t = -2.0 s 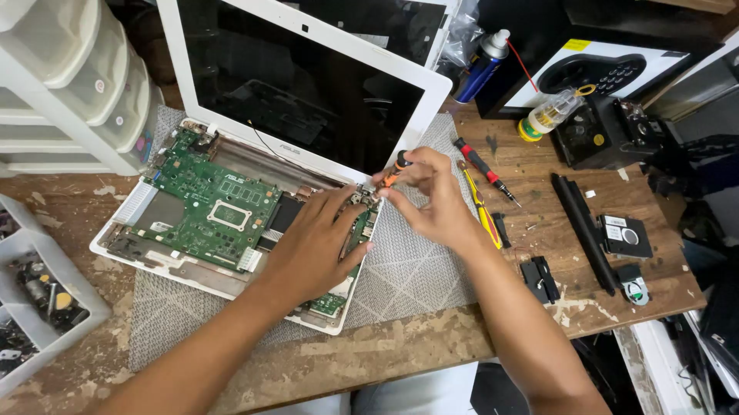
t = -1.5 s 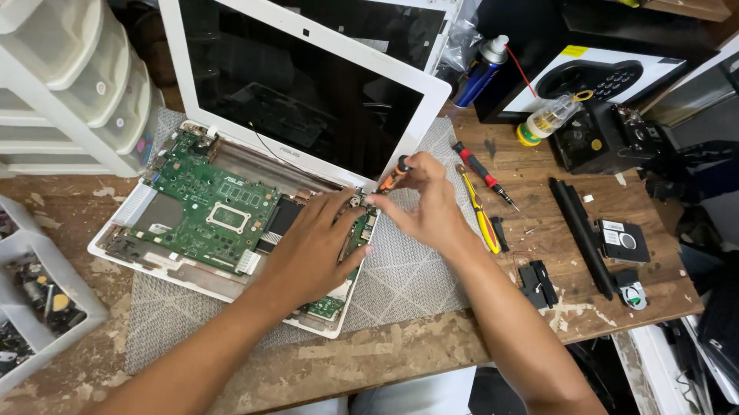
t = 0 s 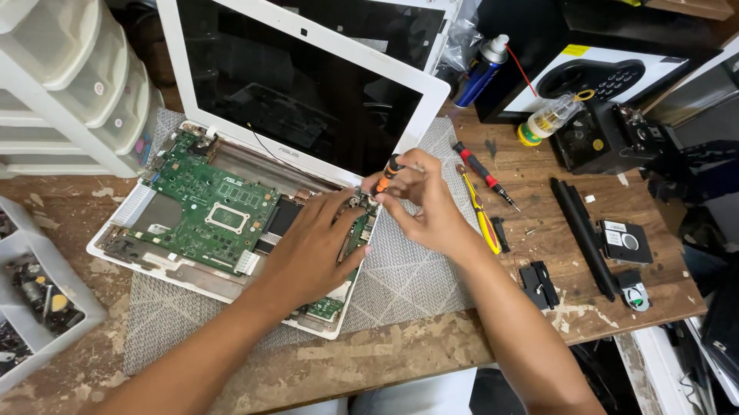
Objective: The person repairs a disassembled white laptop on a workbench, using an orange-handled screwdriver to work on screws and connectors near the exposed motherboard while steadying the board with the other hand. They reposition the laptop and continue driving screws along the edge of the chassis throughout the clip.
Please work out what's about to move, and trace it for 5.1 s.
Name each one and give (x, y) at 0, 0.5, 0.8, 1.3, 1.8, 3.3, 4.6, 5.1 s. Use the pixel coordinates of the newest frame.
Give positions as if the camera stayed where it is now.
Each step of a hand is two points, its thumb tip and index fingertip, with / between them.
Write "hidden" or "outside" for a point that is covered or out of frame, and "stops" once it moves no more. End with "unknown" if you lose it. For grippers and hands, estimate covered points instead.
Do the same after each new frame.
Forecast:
left hand: (364, 249)/(362, 213) (365, 250)/(362, 212) (367, 249)/(364, 211) (368, 249)/(366, 209) (368, 248)/(361, 206) (368, 248)/(361, 207) (319, 227)/(343, 211) (245, 168)/(281, 175)
right hand: (376, 197)/(398, 159) (384, 190)/(404, 146) (384, 184)/(406, 136) (381, 186)/(408, 139) (374, 191)/(396, 146) (375, 192)/(395, 151) (379, 193)/(419, 135) (372, 201)/(418, 132)

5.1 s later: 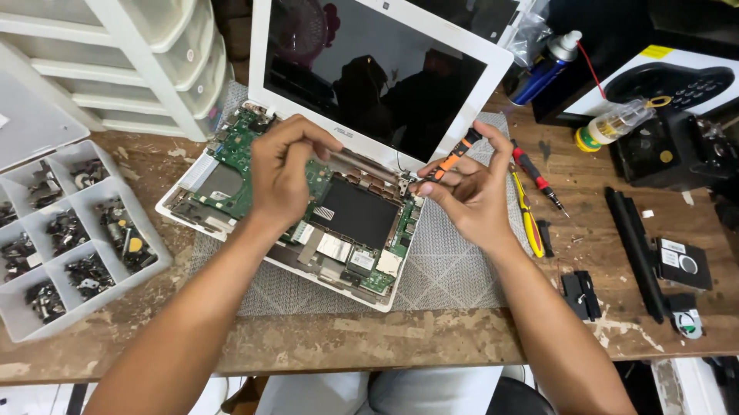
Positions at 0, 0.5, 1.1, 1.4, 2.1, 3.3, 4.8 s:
orange and black screwdriver: (448, 163) (448, 164) (449, 168) (449, 174) (448, 176) (465, 166) (456, 166)
left hand: (311, 142)/(343, 151) (396, 211)/(407, 197) (409, 222)/(413, 200) (406, 218)/(412, 206) (402, 207)/(409, 203) (394, 184)/(396, 190) (388, 181)/(388, 186)
right hand: (423, 188)/(480, 123) (430, 184)/(482, 123) (435, 187)/(482, 131) (427, 196)/(488, 137) (428, 195)/(487, 141) (452, 166)/(513, 153) (449, 163)/(500, 154)

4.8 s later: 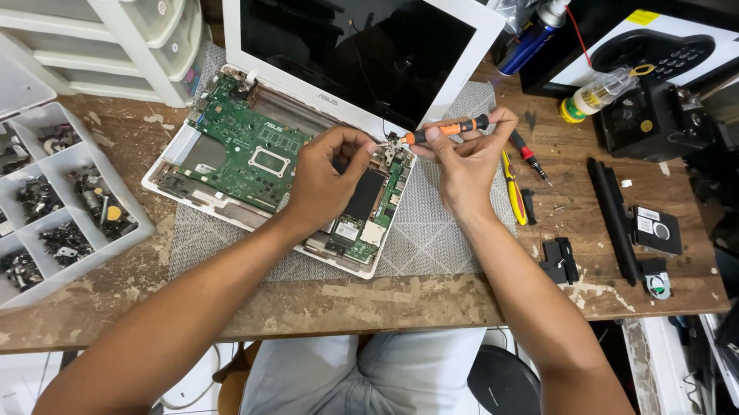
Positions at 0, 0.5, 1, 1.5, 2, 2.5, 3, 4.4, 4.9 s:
orange and black screwdriver: (442, 131) (438, 133) (446, 124) (459, 115) (456, 115) (454, 116) (457, 117) (380, 131) (378, 129)
disassembled white laptop: (323, 113) (323, 113) (323, 113) (322, 113) (323, 112) (329, 92) stops
left hand: (374, 145)/(374, 150) (371, 142)/(373, 144) (365, 141)/(371, 142) (365, 284)/(388, 209) (335, 274)/(395, 211) (345, 251)/(391, 194) (380, 213)/(380, 176) (378, 165)/(375, 149) (379, 166)/(373, 152)
right hand: (436, 128)/(486, 118) (437, 129)/(475, 124) (444, 120)/(489, 111) (462, 109)/(503, 92) (456, 111)/(497, 92) stops

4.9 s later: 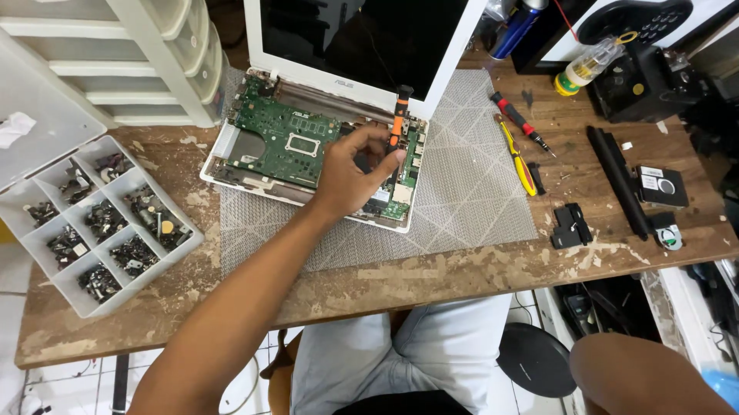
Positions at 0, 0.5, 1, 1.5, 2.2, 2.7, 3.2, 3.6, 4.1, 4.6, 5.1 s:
orange and black screwdriver: (397, 123) (395, 126) (397, 121) (423, 137) (417, 146) (414, 150) (405, 160) (412, 158) (407, 157) (407, 160) (410, 152)
left hand: (402, 156)/(395, 145) (405, 158)/(392, 145) (398, 149)/(400, 133) (410, 168)/(395, 148) (409, 175)/(397, 163) (404, 177)/(395, 166) (373, 166)/(380, 146) (372, 159)/(381, 146) (369, 156)/(381, 146) stops
right hand: (651, 389)/(640, 376) outside/(661, 389) (395, 141)/(408, 81) (417, 151)/(436, 103) (410, 160)/(435, 124) (408, 162)/(428, 132) (411, 174)/(419, 147) (406, 176)/(427, 147) (416, 174)/(424, 141) (403, 179)/(419, 144) (408, 177)/(420, 137)

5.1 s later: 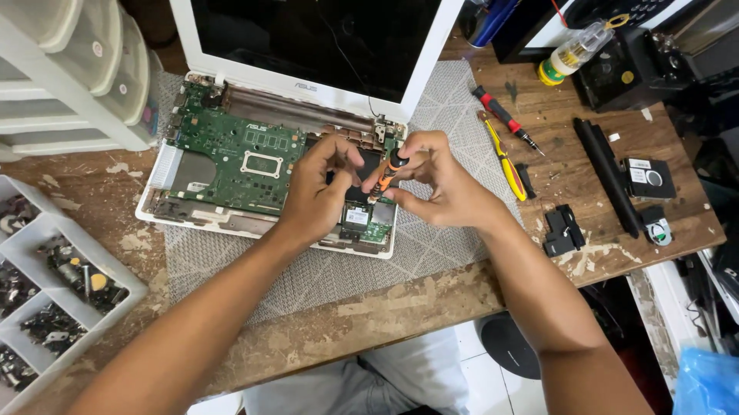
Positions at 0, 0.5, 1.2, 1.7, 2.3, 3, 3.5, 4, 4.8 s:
left hand: (341, 174)/(359, 166) (342, 173)/(358, 169) (338, 172)/(352, 165) (336, 173)/(352, 165) (339, 172)/(353, 166) (342, 172)/(357, 168) (344, 172)/(357, 168) (350, 170)/(356, 164) (357, 169)/(363, 164)
right hand: (388, 200)/(399, 158) (384, 196)/(399, 150) (384, 189)/(387, 143) (385, 195)/(397, 155) (386, 193)/(402, 149) (384, 196)/(406, 156) (387, 189)/(407, 151) (379, 198)/(397, 156) (380, 201)/(399, 171)

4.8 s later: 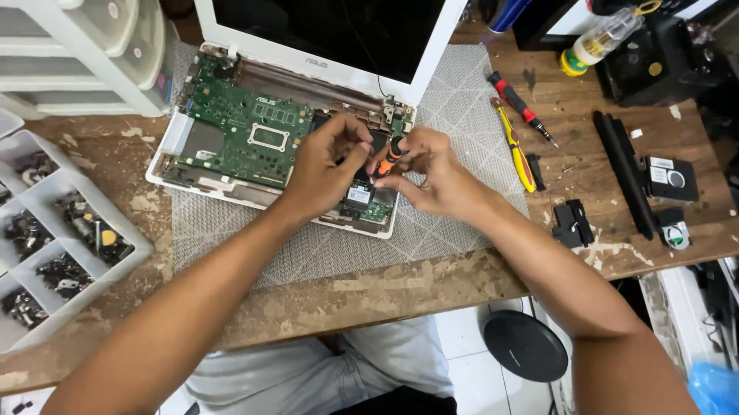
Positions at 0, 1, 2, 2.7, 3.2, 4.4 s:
orange and black screwdriver: (388, 161) (412, 143) (395, 152) (384, 165) (428, 122) (423, 137)
left hand: (360, 146)/(367, 141) (359, 195)/(365, 180) (360, 214)/(362, 178) (359, 218)/(357, 178) (374, 193)/(374, 166) (386, 182)/(382, 170)
right hand: (381, 179)/(400, 147) (396, 168)/(433, 104) (386, 172)/(407, 122) (381, 182)/(390, 146) (403, 151)/(461, 80) (403, 165)/(467, 94)

